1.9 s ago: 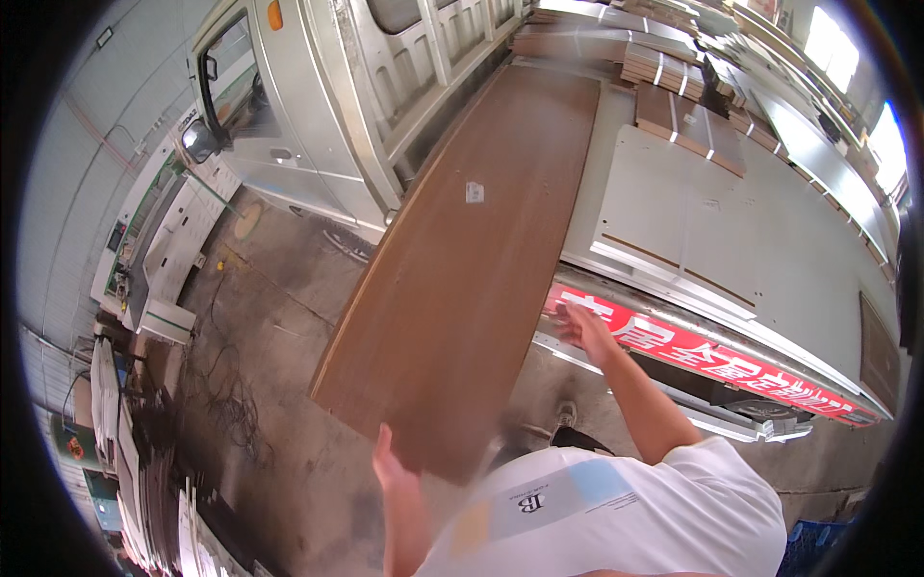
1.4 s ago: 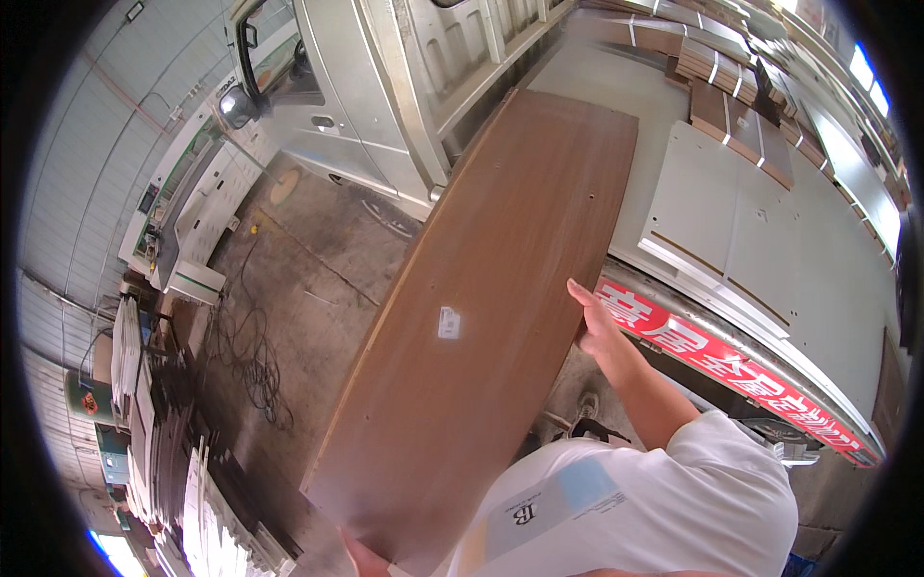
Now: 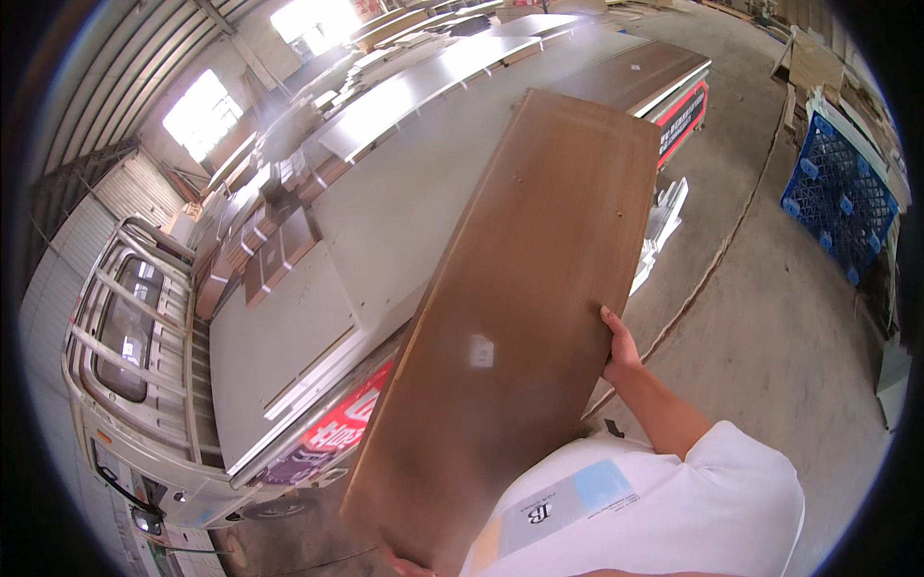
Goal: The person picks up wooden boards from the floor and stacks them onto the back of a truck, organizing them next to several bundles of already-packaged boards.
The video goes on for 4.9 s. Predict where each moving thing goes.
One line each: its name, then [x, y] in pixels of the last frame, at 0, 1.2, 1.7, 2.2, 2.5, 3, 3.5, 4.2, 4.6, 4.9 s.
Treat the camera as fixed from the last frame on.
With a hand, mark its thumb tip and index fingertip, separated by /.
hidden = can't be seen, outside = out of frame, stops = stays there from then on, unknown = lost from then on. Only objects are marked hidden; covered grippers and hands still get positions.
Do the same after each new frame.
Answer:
large brown wooden board: [513, 317] [613, 87] [621, 78] [621, 87] [619, 85] [617, 84] [614, 87] [605, 69] [604, 73] [607, 85]
left hand: [382, 546]/[391, 532] [513, 136]/[512, 150] [528, 129]/[514, 134] [506, 104]/[496, 115] [509, 107]/[500, 118] [505, 121]/[485, 124] [529, 111]/[505, 116] [609, 153]/[583, 127] [610, 151]/[587, 128] [607, 159]/[591, 139]
right hand: [606, 307]/[589, 308] [667, 91]/[672, 116] [672, 74]/[681, 94] [671, 75]/[680, 98] [670, 76]/[680, 99] [674, 79]/[684, 101] [681, 81]/[682, 89] [654, 100]/[661, 117] [653, 95]/[662, 114] [647, 94]/[645, 108]

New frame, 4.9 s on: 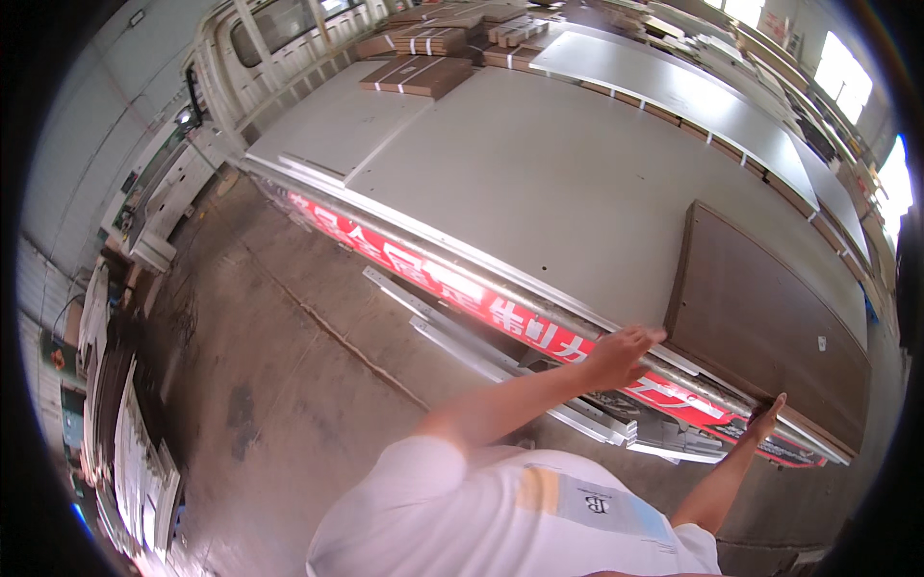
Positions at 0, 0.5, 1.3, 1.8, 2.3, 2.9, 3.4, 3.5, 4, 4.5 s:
large brown wooden board: [780, 329] [762, 306] stops
short thick bundle of brown boards with two straps: [426, 42] [426, 42] [426, 42] [426, 42] [426, 42] [426, 42] [426, 42] [426, 42] [427, 40] [378, 68]
left hand: [650, 364]/[667, 333] [399, 460]/[399, 458] [301, 392]/[304, 390] [257, 258]/[264, 258] [281, 141]/[287, 143] [337, 112]/[342, 116] [346, 99]/[349, 101] [346, 97]/[349, 99] [346, 96]/[349, 98] [330, 82]/[335, 80]
right hand: [787, 392]/[770, 393] [719, 397]/[698, 409] [330, 279]/[339, 289] [282, 168]/[287, 172] [317, 145]/[318, 152] [322, 116]/[325, 125] [382, 57]/[395, 66] [401, 47]/[417, 62] [415, 37]/[425, 54] [365, 68]/[374, 87]

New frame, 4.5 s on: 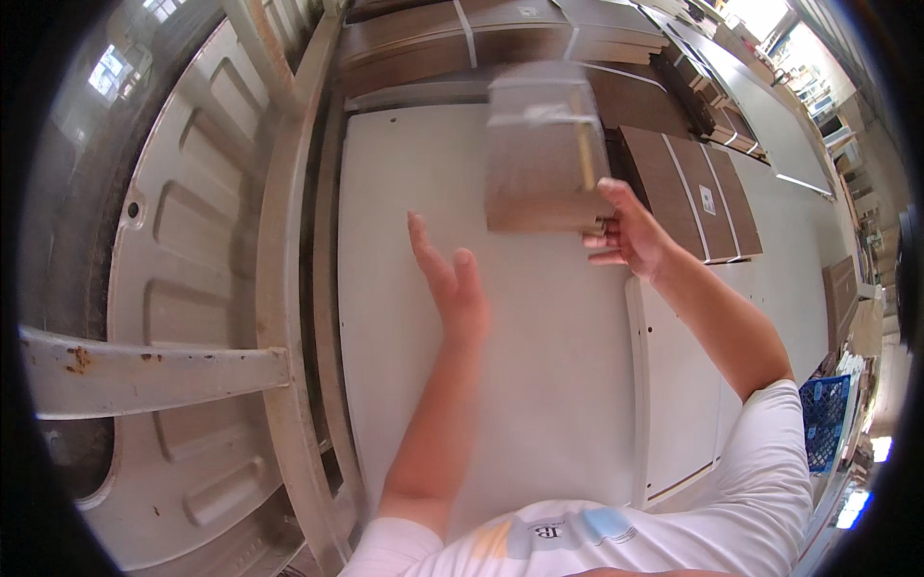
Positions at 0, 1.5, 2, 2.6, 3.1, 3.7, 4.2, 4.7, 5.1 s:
short thick bundle of brown boards with two straps: [544, 149] [618, 318] stops
long narrow bundle of brown boards with two straps: [494, 36] [488, 38] [510, 46] [549, 79] [525, 76] [502, 125] [454, 259] [448, 338] [423, 365]
left hand: [463, 246]/[424, 218] [321, 84]/[327, 82] [322, 109]/[330, 105] [371, 198]/[368, 196] [422, 105]/[372, 98] [399, 218]/[340, 228] [390, 399]/[355, 416] [406, 514]/[376, 509] [388, 543]/[364, 533]
right hand: [599, 186]/[581, 212] [627, 268]/[644, 281] [621, 263]/[638, 278] [615, 253]/[632, 258] [593, 265]/[601, 221] [619, 245]/[628, 238] [609, 244]/[609, 227] [605, 244]/[610, 214] [599, 247]/[605, 217]

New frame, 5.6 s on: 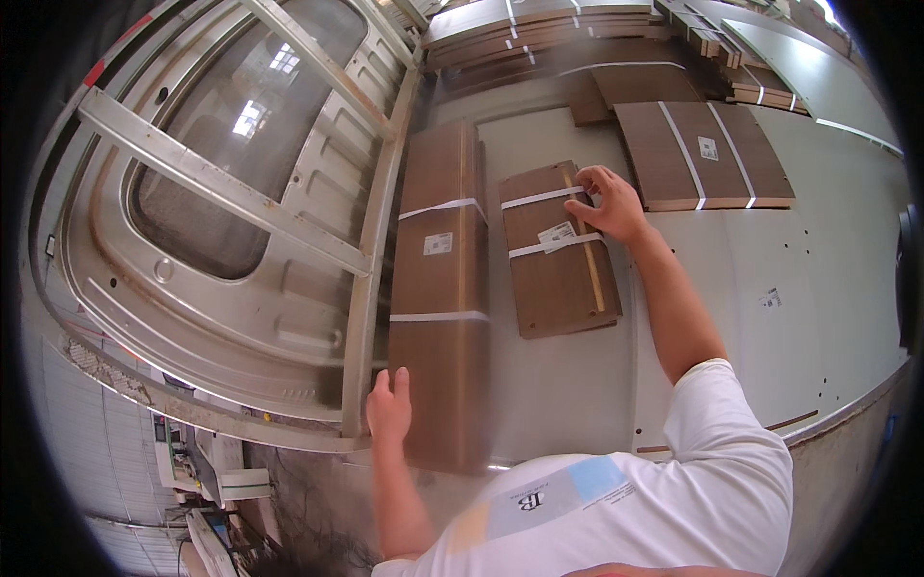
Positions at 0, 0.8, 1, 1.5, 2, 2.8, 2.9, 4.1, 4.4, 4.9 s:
long narrow bundle of brown boards with two straps: [440, 274] [480, 280] stops
flat bundle of mixed-size panels with one strap: [631, 79] [631, 79] [631, 79] [630, 82] [601, 81] [568, 89] [559, 89] [551, 103] [555, 84] [561, 86]
left hand: [401, 372]/[389, 373] [460, 277]/[448, 256] [524, 162]/[517, 153] [585, 109]/[578, 117] [531, 98]/[527, 109] [466, 99]/[466, 109] [457, 100]/[458, 110] [553, 125]/[560, 112] [548, 98]/[563, 81] [534, 121]/[536, 97]
right hand: [572, 204]/[581, 184] [574, 211]/[580, 194] [576, 204]/[582, 190] [581, 209]/[587, 194] [576, 207]/[583, 191] [591, 181]/[601, 169] [591, 182]/[601, 169] [593, 189]/[599, 177] [591, 192]/[595, 181] [588, 192]/[591, 181]

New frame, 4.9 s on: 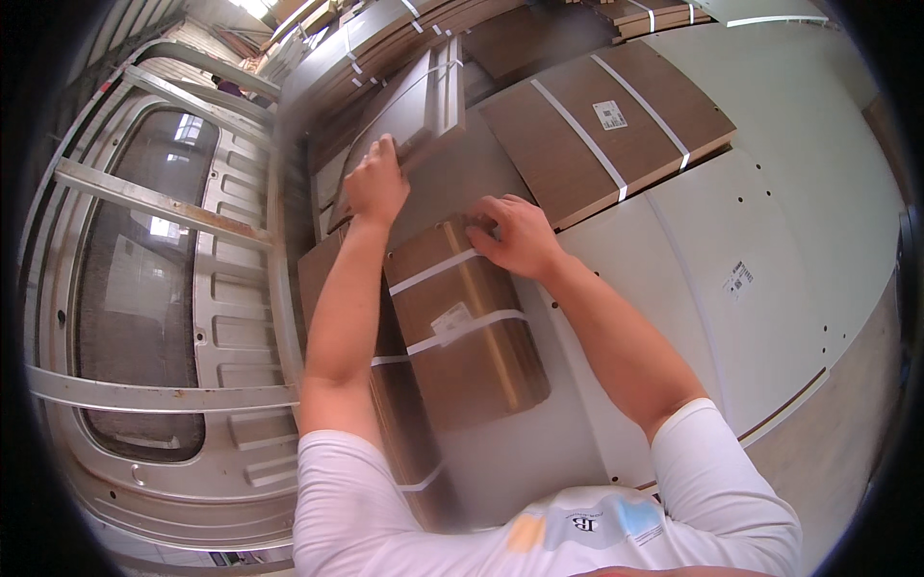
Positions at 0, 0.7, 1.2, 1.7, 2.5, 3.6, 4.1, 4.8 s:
flat bundle of mixed-size panels with one strap: [404, 118] [392, 94] [382, 91] [385, 93] [397, 125] [390, 137] [390, 142] [396, 143]
left hand: [397, 166]/[387, 139] [370, 106]/[376, 81] [345, 121]/[335, 94] [348, 138]/[336, 109] [424, 159]/[401, 120] [406, 166]/[405, 130] [394, 192]/[383, 155] [393, 204]/[383, 171]
right hand: [476, 233]/[477, 218] [476, 232]/[475, 218] [477, 232]/[476, 217] [475, 232]/[475, 219] [474, 232]/[474, 220] [484, 212]/[489, 195] [482, 216]/[485, 203] [481, 222]/[484, 212]

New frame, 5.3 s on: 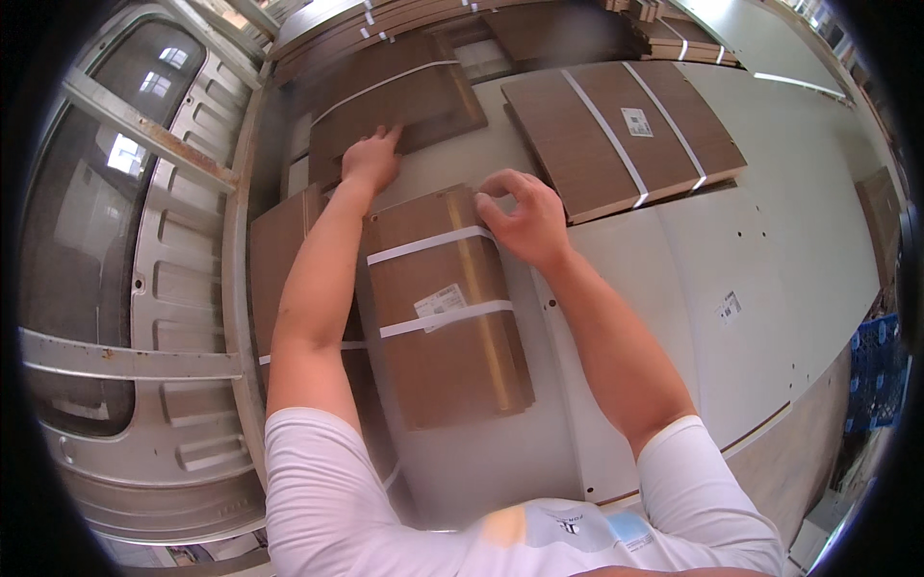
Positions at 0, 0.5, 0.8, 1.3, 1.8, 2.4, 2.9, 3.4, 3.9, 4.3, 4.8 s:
short thick bundle of brown boards with two straps: [446, 304] [446, 304] [446, 304] [443, 312] [459, 391] [462, 399] stops
long narrow bundle of brown boards with two straps: [358, 389] [358, 389] [358, 389] [324, 383] [332, 380] [325, 422] [307, 417] [327, 382] [326, 385] [334, 381] [334, 381]
left hand: [394, 157]/[395, 125] [421, 251]/[414, 204] [422, 530]/[387, 492] outside/[374, 567] [371, 573]/[377, 535] outside/[387, 561] outside [388, 558]/[390, 530] [385, 540]/[393, 510] [471, 532]/[483, 526] [525, 529]/[538, 500]
right hand: [486, 198]/[488, 192] [476, 196]/[481, 182] [457, 200]/[466, 176] [451, 248]/[470, 170] [457, 342]/[454, 257] [341, 302]/[367, 270] [304, 275]/[332, 291] [319, 276]/[347, 254] [462, 424]/[438, 365] [548, 472]/[554, 426] [690, 457]/[689, 441]

